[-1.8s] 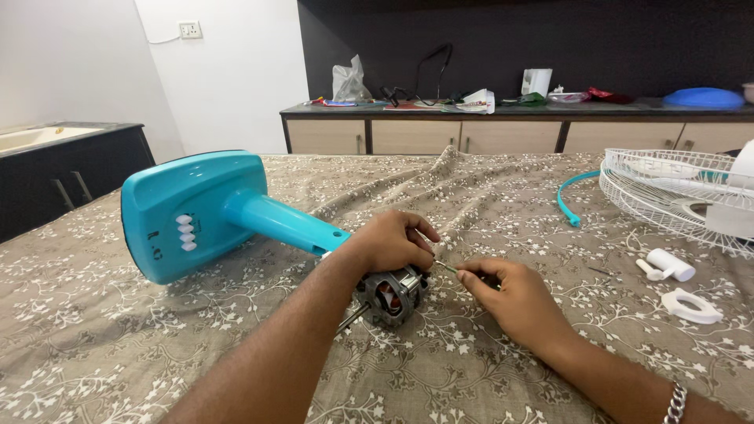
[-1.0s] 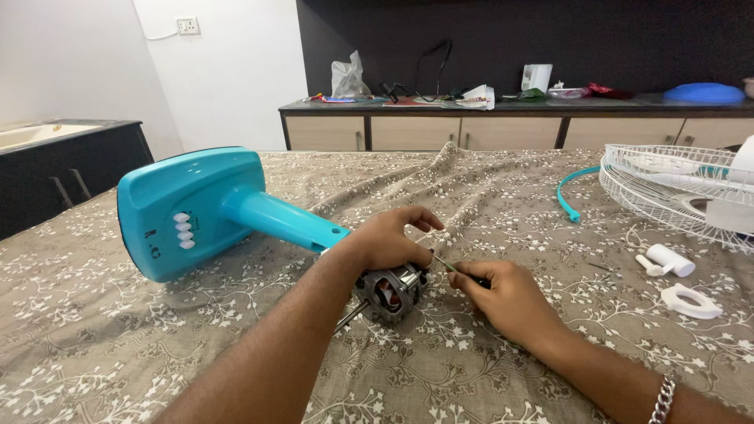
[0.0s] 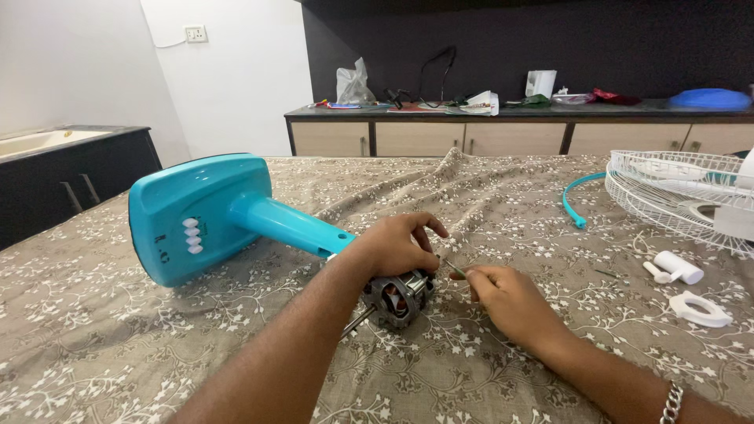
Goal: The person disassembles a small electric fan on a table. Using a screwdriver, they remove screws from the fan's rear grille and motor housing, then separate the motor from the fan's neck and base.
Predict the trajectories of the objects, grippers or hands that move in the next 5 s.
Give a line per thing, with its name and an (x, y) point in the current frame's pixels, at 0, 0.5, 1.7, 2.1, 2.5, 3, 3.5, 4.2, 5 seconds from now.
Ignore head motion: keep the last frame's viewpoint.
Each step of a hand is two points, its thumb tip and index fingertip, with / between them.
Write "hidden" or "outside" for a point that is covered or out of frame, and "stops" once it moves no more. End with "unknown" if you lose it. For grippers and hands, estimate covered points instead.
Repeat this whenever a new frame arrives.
right hand: (469, 273)/(458, 274) (462, 279)/(460, 273) (461, 279)/(457, 273) (457, 274)/(448, 285) (453, 276)/(449, 283) (456, 271)/(448, 275) (450, 275)/(452, 262) (458, 269)/(447, 278) (457, 273)/(451, 258)

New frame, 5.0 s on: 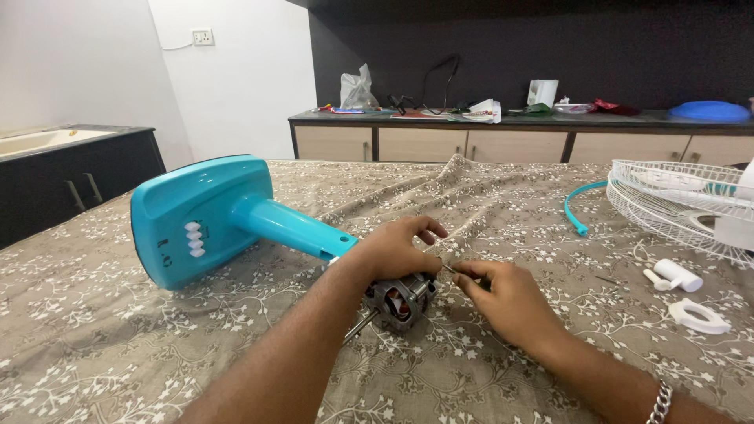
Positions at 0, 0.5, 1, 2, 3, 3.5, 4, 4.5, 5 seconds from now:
green-handled screwdriver: (472, 278) (465, 278) (471, 278) (485, 241) (452, 210) (454, 215) (441, 213) (455, 208) (468, 254)
left hand: (433, 270)/(440, 235) (420, 234)/(436, 232) (420, 236)/(433, 232) (427, 253)/(432, 241) (425, 238)/(413, 216) (423, 240)/(411, 216) (429, 247)/(417, 219) (421, 245)/(421, 226) (419, 246)/(418, 232)
right hand: (458, 279)/(452, 264) (448, 278)/(457, 278) (460, 280)/(449, 262) (481, 247)/(468, 229) (458, 189)/(448, 205) (466, 190)/(452, 206) (448, 192)/(434, 207) (461, 183)/(450, 205) (446, 274)/(445, 263)

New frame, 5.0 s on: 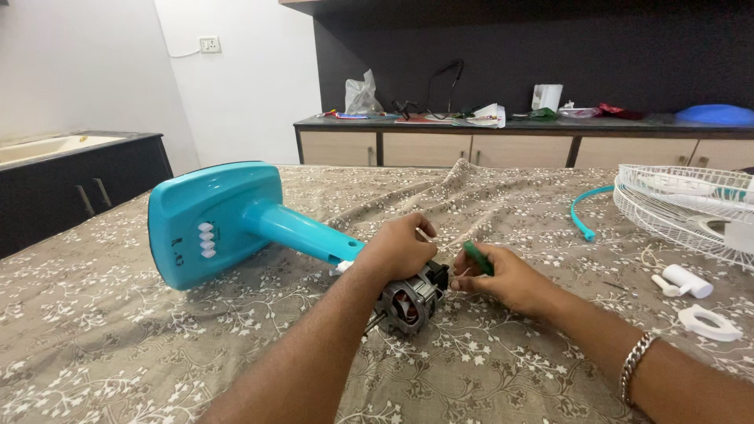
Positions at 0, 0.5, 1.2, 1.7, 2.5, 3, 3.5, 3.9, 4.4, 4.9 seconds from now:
green-handled screwdriver: (478, 259) (470, 260) (474, 274) (471, 275) (516, 259) (554, 257) (591, 248) (602, 260) (635, 261) (639, 242)
black gearbox cover plate: (438, 276) (440, 273) (446, 288) (445, 287) (487, 279) (504, 253) (555, 258) (571, 264) (591, 272) (591, 272)
left hand: (430, 251)/(428, 237) (432, 251)/(429, 234) (430, 251)/(428, 240) (431, 253)/(429, 241) (491, 284)/(472, 280) (501, 259)/(486, 270) (496, 256)/(484, 244) (443, 246)/(434, 243) (384, 205)/(379, 209) (310, 255)/(316, 259)
right hand: (456, 280)/(455, 268) (446, 288)/(454, 272) (455, 292)/(460, 277) (457, 286)/(458, 282) (502, 271)/(502, 271) (532, 270)/(536, 276) (562, 262)/(568, 262) (589, 275)/(597, 266) (619, 273)/(633, 273) (617, 259)/(636, 262)

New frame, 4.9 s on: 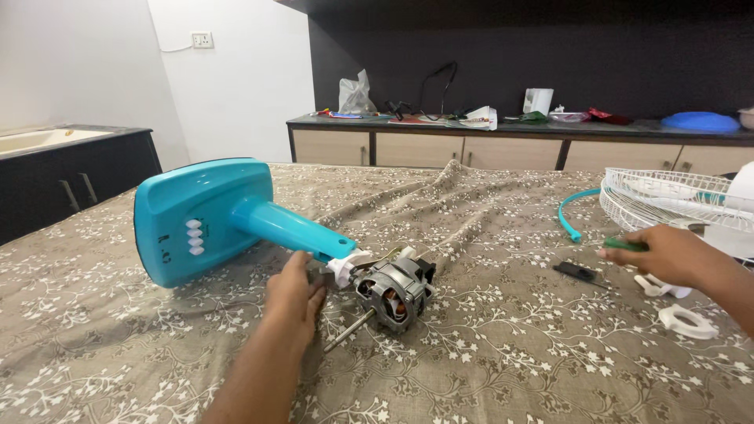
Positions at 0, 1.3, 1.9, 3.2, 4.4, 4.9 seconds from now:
green-handled screwdriver: (627, 245) (448, 286) (502, 280) (558, 249) (618, 240) (624, 254)
white plastic gear: hidden hidden (469, 281) (462, 239) hidden hidden
white plastic gear shaft: hidden hidden (453, 271) (532, 233) (616, 246) (633, 287)
left hand: (303, 253)/(309, 257) (430, 262)/(419, 257) (426, 258)/(423, 254) (472, 257)/(464, 235) (481, 258)/(470, 249) (474, 221)/(466, 225)
right hand: (605, 261)/(624, 265) (442, 301)/(447, 298) (482, 293)/(484, 299) (558, 228)/(538, 238) (595, 260)/(611, 253) (600, 272)/(617, 267)

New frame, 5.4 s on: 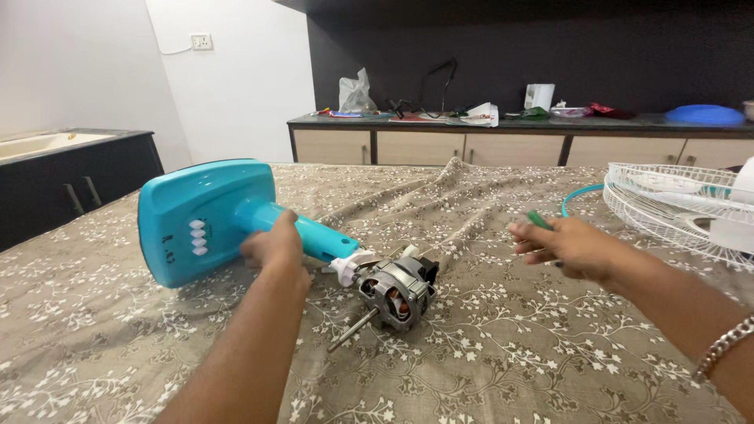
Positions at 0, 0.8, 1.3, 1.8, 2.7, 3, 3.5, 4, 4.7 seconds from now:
teal fan stand with motor: (271, 220) (267, 224) (243, 156) (303, 118) (329, 233) (298, 243) (278, 219) (280, 264) (272, 234)
green-handled screwdriver: (542, 225) (441, 264) (457, 226) (485, 215) (485, 248) (482, 251) (475, 261) (486, 253) (518, 226)
left hand: (293, 217)/(263, 235) (319, 215)/(319, 234) (306, 154)/(313, 169) (376, 159)/(370, 142) (392, 255)/(381, 212) (371, 251)/(361, 219) (325, 208)/(327, 208) (410, 245)/(410, 251) (434, 262)/(417, 246)
right hand: (515, 229)/(522, 253) (424, 261)/(429, 294) (433, 248)/(433, 256) (455, 251)/(452, 212) (467, 271)/(470, 231) (465, 273)/(465, 230) (451, 288)/(455, 246) (464, 272)/(465, 238) (474, 246)/(480, 217)

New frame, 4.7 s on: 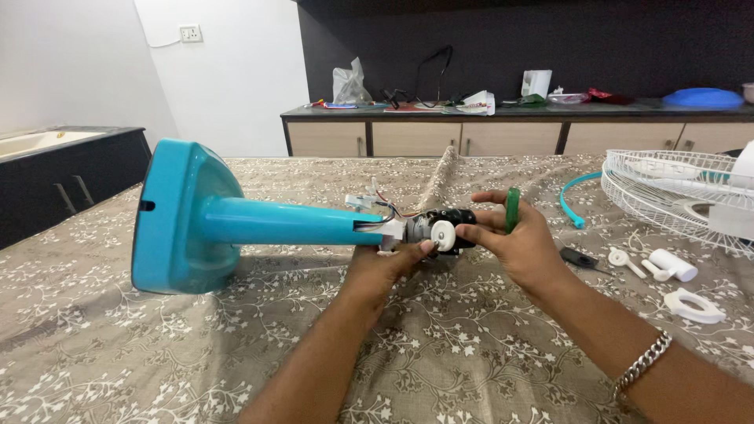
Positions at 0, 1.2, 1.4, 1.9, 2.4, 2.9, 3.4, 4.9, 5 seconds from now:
teal fan stand with motor: (262, 223) (244, 213) (246, 233) (239, 240) (245, 219) (244, 214) (250, 214) (245, 222) (246, 222)
green-handled screwdriver: (511, 212) (502, 234) (503, 233) (511, 238) (533, 226) (494, 242) (497, 223) (484, 221) (483, 219)
left hand: (427, 250)/(411, 234) (411, 231)/(377, 223) (436, 250)/(404, 236) (407, 230)/(393, 236) (395, 231)/(386, 239) (398, 227)/(389, 240) (403, 220)/(382, 240) (403, 221)/(379, 238) (402, 220)/(376, 239)
right hand: (468, 233)/(474, 204) (465, 237)/(466, 232) (463, 236)/(472, 234) (482, 233)/(479, 227) (518, 212)/(502, 228) (470, 247)/(460, 241) (476, 234)/(485, 219) (471, 227)/(468, 191) (468, 227)/(469, 185)

